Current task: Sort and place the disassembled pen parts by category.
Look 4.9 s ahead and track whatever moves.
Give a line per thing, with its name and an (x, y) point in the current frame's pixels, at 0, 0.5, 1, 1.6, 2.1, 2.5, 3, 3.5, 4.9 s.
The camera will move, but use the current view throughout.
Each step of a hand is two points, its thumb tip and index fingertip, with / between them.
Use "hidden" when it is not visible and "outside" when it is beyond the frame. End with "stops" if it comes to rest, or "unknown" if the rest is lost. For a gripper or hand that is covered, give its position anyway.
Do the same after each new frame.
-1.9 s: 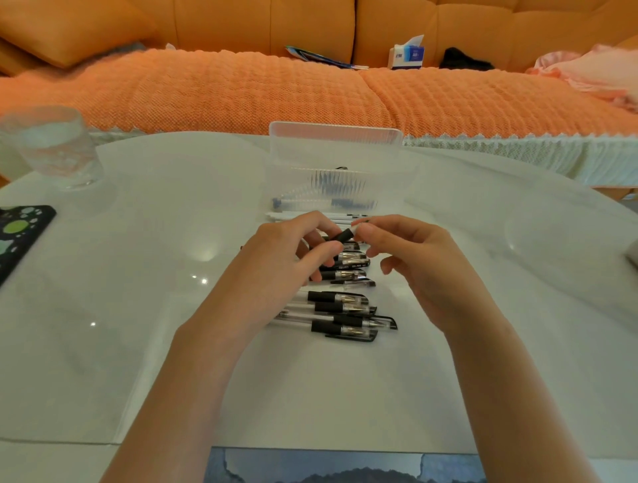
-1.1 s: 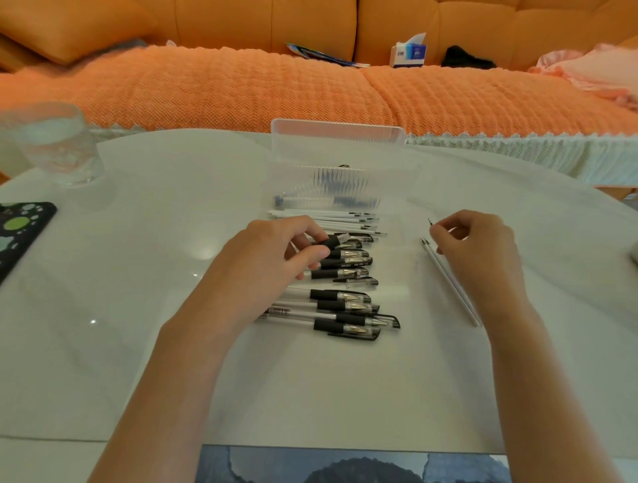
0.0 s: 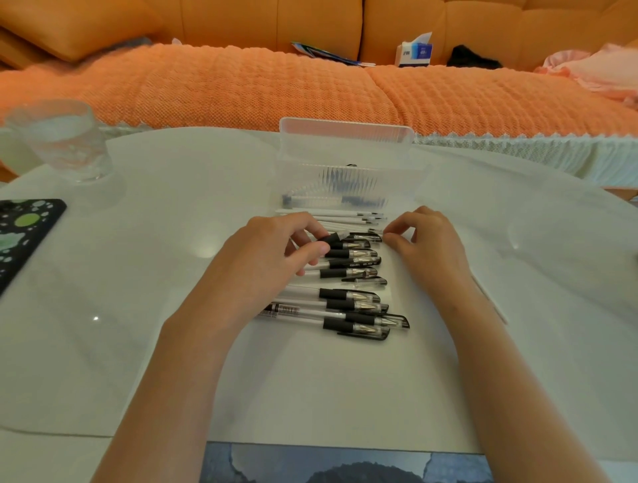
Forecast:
clear pen with black grip: (319, 244) (292, 218) (279, 215) (271, 220) (306, 246) (302, 253) (304, 254) (282, 245) (291, 251)
white ink refill: (344, 228) (369, 202) (360, 208) (359, 221) (349, 242) hidden hidden hidden hidden
left hand: (328, 244)/(333, 241) (300, 217)/(305, 213) (286, 214)/(292, 212) (286, 224)/(294, 214) (333, 249)/(343, 239) (352, 248)/(348, 246) (352, 246)/(351, 252) (325, 230)/(323, 240) (331, 243)/(335, 243)
right hand: (386, 230)/(384, 231) (419, 213)/(415, 213) (413, 217)/(409, 219) (412, 226)/(407, 227) (354, 236)/(352, 238) (343, 238)/(344, 247) (346, 246)/(347, 251) (399, 247)/(400, 243) (362, 272)/(361, 270)

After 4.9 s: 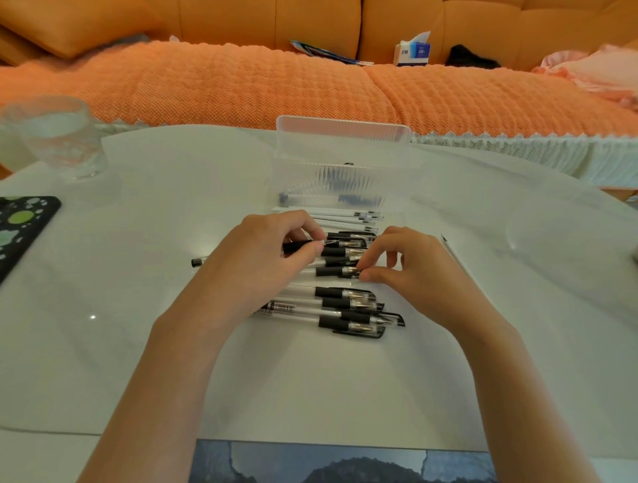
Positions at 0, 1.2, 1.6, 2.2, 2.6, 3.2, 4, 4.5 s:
clear pen with black grip: (286, 249) (303, 247) (306, 250) (305, 251) (329, 242) (328, 240) (292, 244) (292, 245)
clear pen cap with black clip: (350, 280) (350, 280) (350, 280) (350, 280) (350, 280) (350, 280) (372, 263) (374, 244)
small metal pen tip cone: (357, 272) (342, 241) (350, 244) (341, 249) (350, 241) (356, 238) (354, 240) (353, 244)
left hand: (327, 241)/(331, 241) (339, 246)/(335, 238) (347, 250)/(343, 242) (344, 253)/(342, 241) (331, 235)/(336, 252) (332, 242)/(332, 248) (323, 246)/(322, 243) (325, 247)/(323, 243)
right hand: (357, 271)/(357, 269) (346, 238)/(345, 234) (349, 217)/(339, 237) (341, 240)/(340, 247) (354, 228)/(351, 237) (361, 224)/(357, 234) (380, 257)/(374, 257) (386, 242)/(378, 241)

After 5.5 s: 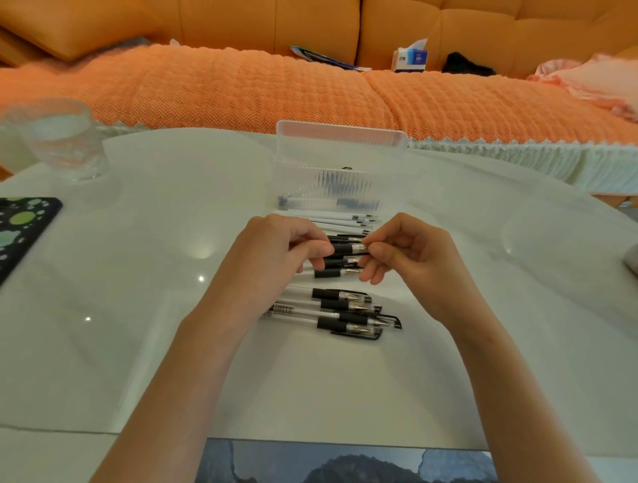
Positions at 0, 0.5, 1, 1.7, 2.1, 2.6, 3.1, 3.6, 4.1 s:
clear pen with black grip: (334, 249) (300, 215) (337, 147) hidden hidden hidden hidden hidden hidden
clear pen with black grip: (314, 273) (314, 273) (314, 273) (333, 246) (341, 257) (326, 254) (303, 256) (316, 255) (327, 254)
clear pen cap with black clip: (359, 249) (351, 206) (370, 145) hidden hidden hidden hidden hidden hidden
clear pen cap with black clip: hidden hidden hidden hidden hidden (360, 246) (349, 277) (357, 284) (357, 284)
small metal pen tip cone: hidden hidden hidden hidden hidden hidden (338, 250) (348, 257) (356, 256)
left hand: (330, 244)/(337, 249) (312, 213)/(318, 207) (336, 147)/(340, 140) (361, 154)/(370, 160) (372, 254)/(367, 248) (376, 247)/(348, 258) (334, 259)/(328, 248) (353, 265)/(350, 256) (346, 260)/(338, 248)
right hand: (371, 247)/(369, 248) (352, 267)/(349, 261) (351, 270)/(352, 268) (372, 245)/(370, 245) (368, 237)/(363, 243) (370, 238)/(366, 240) (350, 279)/(353, 272) (346, 252)/(341, 258) (352, 254)/(353, 253)

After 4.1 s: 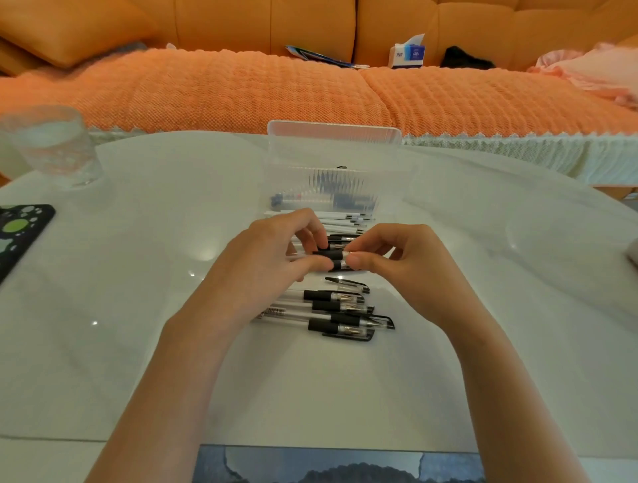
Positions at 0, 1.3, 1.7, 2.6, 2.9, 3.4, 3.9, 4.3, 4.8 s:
clear pen with black grip: (313, 255) (320, 241) (318, 246) (309, 248) (310, 246) (309, 245) (310, 246) (287, 221) (269, 212)
white ink refill: hidden (350, 229) (384, 213) (398, 253) stops
white ink refill: hidden hidden hidden (330, 228) (330, 228) (330, 228) (329, 228) (332, 208) (332, 205)
small metal pen tip cone: (346, 256) (352, 275) stops
left hand: (336, 260)/(327, 248) (337, 240)/(335, 230) (336, 249)/(337, 239) (325, 251)/(325, 245) (323, 250)/(323, 244) (319, 247)/(321, 243) (319, 247)/(321, 243) (291, 221)/(295, 218) (270, 210)/(277, 207)
right hand: (343, 254)/(343, 253) (353, 224)/(346, 225) (413, 196)/(401, 200) (406, 226)/(403, 222) (369, 228)/(357, 227) (363, 229)/(358, 225) (364, 238)/(364, 233) (386, 217)/(381, 218) (386, 218)/(382, 216)

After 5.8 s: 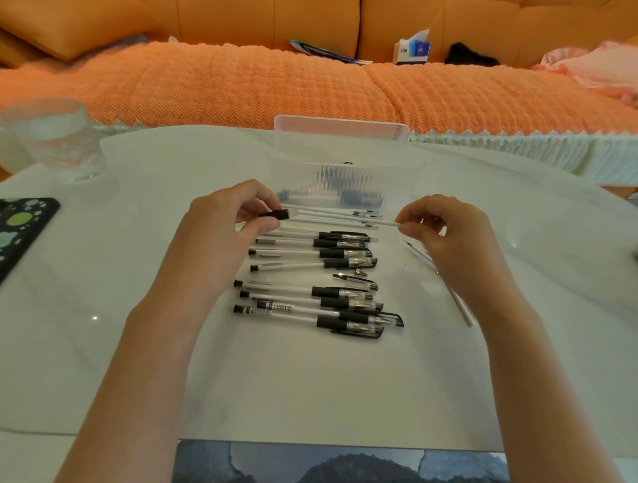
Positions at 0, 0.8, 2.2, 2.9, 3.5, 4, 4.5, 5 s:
clear pen with black grip: (265, 216) (300, 250) (286, 245) (290, 245) (299, 248) (305, 250) (301, 250) (326, 241)
white ink refill: (346, 218) (338, 242) hidden hidden hidden hidden hidden hidden
small metal pen tip cone: (361, 272) (361, 272) (361, 272) (357, 266) (342, 246) (340, 250) (338, 250) (347, 239)
left hand: (280, 222)/(286, 211) (350, 250)/(353, 241) (328, 240)/(332, 240) (329, 242)/(335, 235) (338, 252)/(341, 243) (347, 261)/(344, 224) (344, 261)/(341, 230) (337, 246)/(334, 244)
right hand: (403, 227)/(397, 225) (340, 241)/(344, 233) (398, 243)/(390, 240) (353, 265)/(352, 266) (348, 244)/(345, 240) (339, 242)/(339, 240) (335, 248)/(339, 249) (348, 231)/(347, 242)

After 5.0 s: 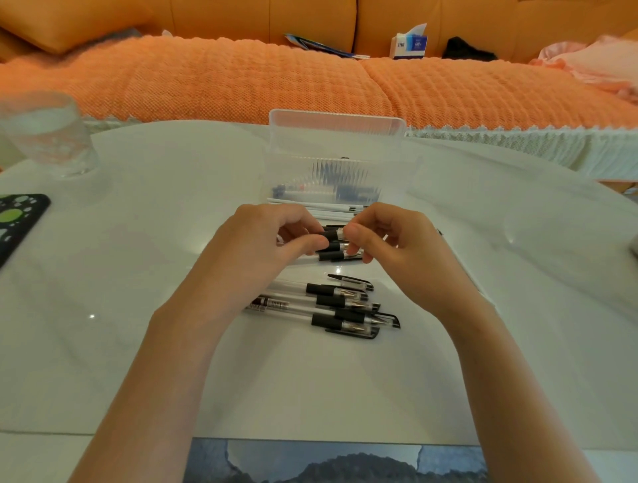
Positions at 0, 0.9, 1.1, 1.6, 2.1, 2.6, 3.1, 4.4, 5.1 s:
clear pen with black grip: (321, 236) (288, 234) (286, 235) (301, 239) (318, 237) (299, 223) (349, 141) hidden hidden
clear pen with black grip: (315, 258) (315, 258) (315, 258) (315, 258) (315, 258) (318, 262) (317, 257) (319, 245) (270, 241)
clear pen cap with black clip: (352, 282) (351, 268) (368, 238) (353, 239) (355, 233) (342, 216) (381, 140) hidden hidden
clear pen cap with black clip: (355, 256) (355, 256) (355, 256) (355, 256) (355, 256) (361, 261) (360, 253) (360, 232) (374, 237)
left hand: (332, 241)/(330, 240) (314, 239)/(318, 229) (314, 239)/(319, 227) (324, 245)/(333, 234) (328, 243)/(337, 235) (314, 225)/(320, 217) (356, 142)/(358, 135) (365, 242)/(357, 242) (325, 232)/(298, 244)
right hand: (344, 226)/(343, 238) (350, 270)/(353, 266) (367, 246)/(373, 238) (349, 244)/(349, 235) (350, 238)/(351, 227) (353, 262)/(352, 257) (352, 252)/(351, 248) (355, 235)/(350, 234) (369, 240)/(366, 239)

